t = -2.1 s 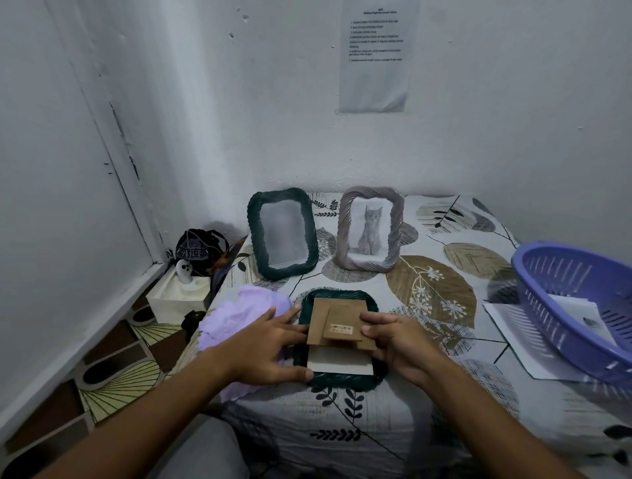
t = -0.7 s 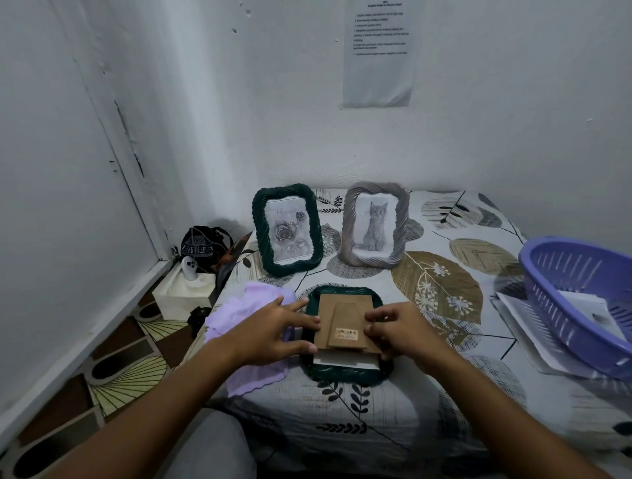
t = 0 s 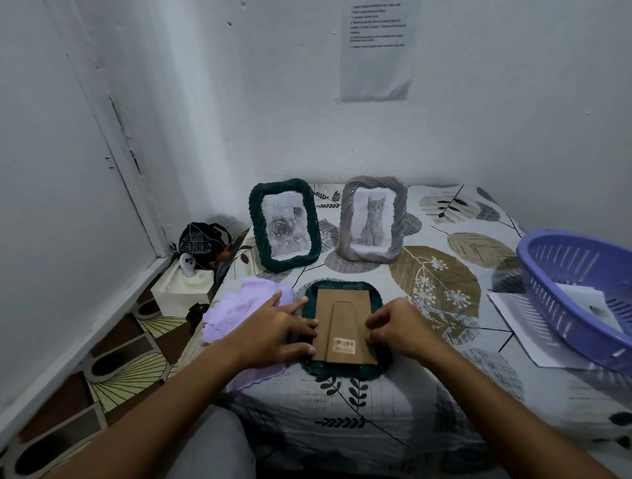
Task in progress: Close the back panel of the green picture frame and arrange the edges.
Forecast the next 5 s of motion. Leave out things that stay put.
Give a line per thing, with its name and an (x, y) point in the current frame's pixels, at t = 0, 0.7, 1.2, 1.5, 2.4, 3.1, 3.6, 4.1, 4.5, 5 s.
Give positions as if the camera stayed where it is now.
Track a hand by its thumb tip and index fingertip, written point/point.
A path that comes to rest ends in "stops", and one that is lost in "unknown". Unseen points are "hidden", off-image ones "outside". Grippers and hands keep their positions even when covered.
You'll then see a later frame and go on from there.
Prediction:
green picture frame with leaf drawing: (343, 330) (343, 330) (343, 330) (343, 330) (343, 330) (373, 334) stops
brown cardboard back panel: (343, 325) (343, 325) (362, 324) (362, 324) (362, 324) (377, 318) (376, 321) (376, 323) stops
left hand: (318, 347)/(320, 328) (319, 344)/(320, 323) (313, 292)/(305, 271) (312, 290)/(311, 281) (334, 285)/(337, 276) (336, 293)/(343, 283) (338, 292)/(343, 286) stops
right hand: (367, 338)/(366, 321) (366, 335)/(366, 320) (382, 313)/(389, 310) (393, 314)/(390, 316) (408, 294)/(404, 280) (401, 297)/(394, 285) (400, 298)/(394, 286) stops

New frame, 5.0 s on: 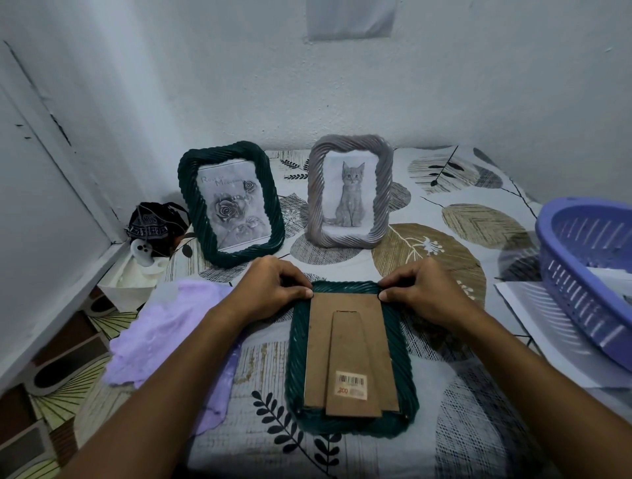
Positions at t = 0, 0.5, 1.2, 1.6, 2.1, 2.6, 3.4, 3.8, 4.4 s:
green picture frame with leaf drawing: (351, 356) (350, 355) (349, 355) (349, 355) (351, 370) stops
brown cardboard back panel: (350, 352) (349, 351) (349, 351) (349, 352) (351, 365) stops
left hand: (312, 293)/(313, 289) (314, 294)/(313, 291) (314, 292)/(313, 289) (314, 301)/(315, 286) (320, 439)/(298, 387) (322, 423)/(297, 389) (323, 422)/(304, 386) (322, 423)/(305, 388) (322, 425)/(297, 381)
right hand: (380, 296)/(377, 283) (378, 295)/(378, 285) (379, 297)/(379, 287) (384, 307)/(383, 288) (404, 414)/(403, 391) (389, 426)/(403, 395) (389, 421)/(396, 388) stops

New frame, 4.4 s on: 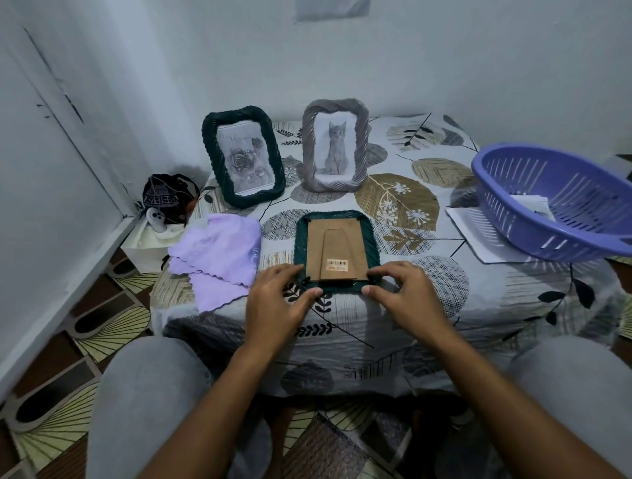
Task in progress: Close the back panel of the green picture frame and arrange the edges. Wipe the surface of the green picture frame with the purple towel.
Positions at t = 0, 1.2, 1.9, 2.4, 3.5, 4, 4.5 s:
green picture frame with leaf drawing: (337, 252) (338, 252) (347, 219) (359, 194) (348, 240) (347, 243) (346, 248)
brown cardboard back panel: (337, 249) (337, 249) (345, 219) hidden hidden hidden hidden
left hand: (319, 288)/(301, 267) (305, 229)/(302, 227) (318, 196)/(316, 200) (342, 161)/(348, 166) (304, 209)/(316, 227) (316, 213)/(315, 223) (235, 224)/(229, 208)
right hand: (362, 286)/(366, 269) (385, 242)/(382, 234) (371, 199)/(371, 191) (341, 183)/(341, 164) (378, 212)/(377, 225) (371, 219)/(368, 224) (299, 212)/(294, 211)

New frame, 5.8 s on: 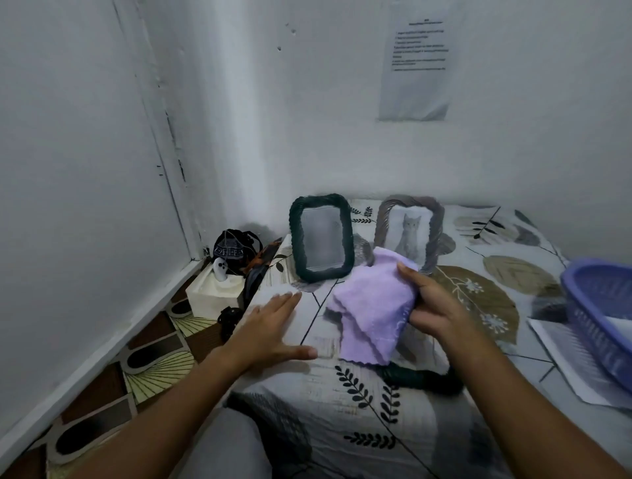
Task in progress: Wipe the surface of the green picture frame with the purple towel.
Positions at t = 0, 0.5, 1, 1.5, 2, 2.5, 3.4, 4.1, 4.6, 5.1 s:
purple towel: (375, 306) (501, 257) (462, 315) (457, 315) (441, 326) (441, 329) (460, 335) (456, 332) (445, 328) (455, 328)
left hand: (317, 354)/(300, 289) (401, 365)/(379, 298) (405, 373)/(392, 308) (403, 376)/(386, 312) (405, 376)/(386, 312) (404, 375)/(386, 313) (404, 376)/(386, 314) (400, 381)/(387, 314) stops
right hand: (389, 268)/(380, 270) (479, 254)/(477, 247) (407, 326)/(405, 309) (412, 309)/(408, 306) (401, 323)/(407, 298) (411, 323)/(395, 307) (417, 335)/(398, 306) (409, 331)/(401, 299) (398, 326)/(386, 302) (409, 319)/(396, 301)

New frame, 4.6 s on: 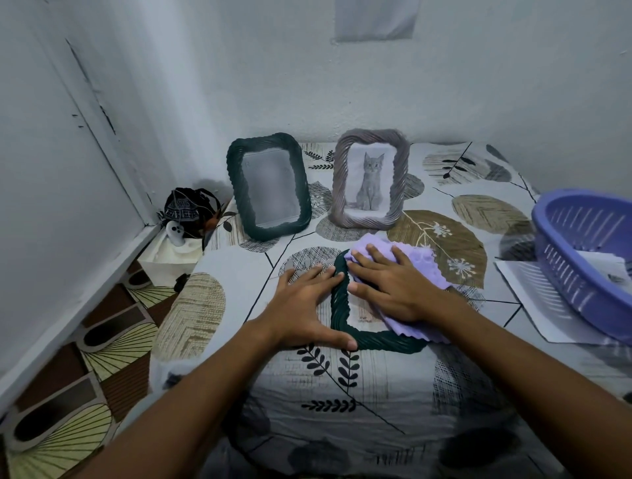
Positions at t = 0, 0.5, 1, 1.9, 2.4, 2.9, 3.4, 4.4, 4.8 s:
purple towel: (400, 284) (411, 283) (413, 300) (406, 301) (413, 330) (416, 337) (412, 329) (438, 333) (433, 333)
right hand: (353, 283)/(344, 255) (366, 274)/(356, 253) (373, 301)/(354, 281) (358, 301)/(345, 276) (368, 337)/(344, 304) (370, 339)/(347, 320) (364, 342)/(356, 318) (389, 330)/(370, 328) (382, 327)/(354, 322)

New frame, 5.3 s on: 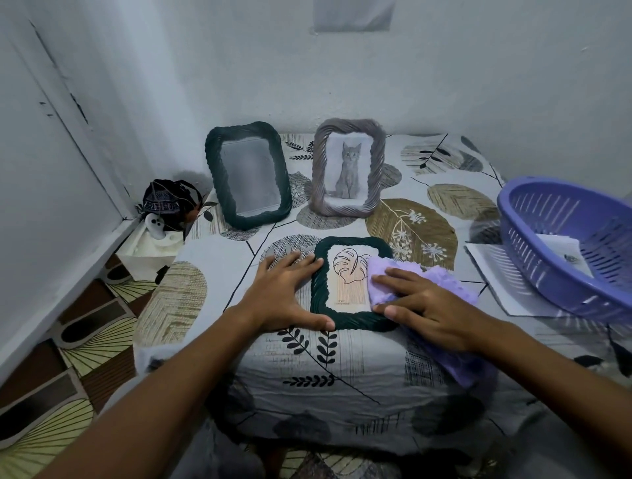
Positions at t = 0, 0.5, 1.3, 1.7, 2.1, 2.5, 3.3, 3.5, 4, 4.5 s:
purple towel: (430, 308) (433, 301) (430, 298) (423, 286) (425, 286) (406, 276) (393, 273) (390, 272) (408, 279) (393, 288)
right hand: (386, 307)/(368, 306) (380, 313)/(386, 303) (371, 294)/(370, 276) (363, 258)/(369, 249) (360, 263)/(370, 256) (345, 258)/(345, 246) (343, 259)/(347, 238) (336, 261)/(340, 239) (352, 258)/(360, 245) (347, 291)/(334, 267)

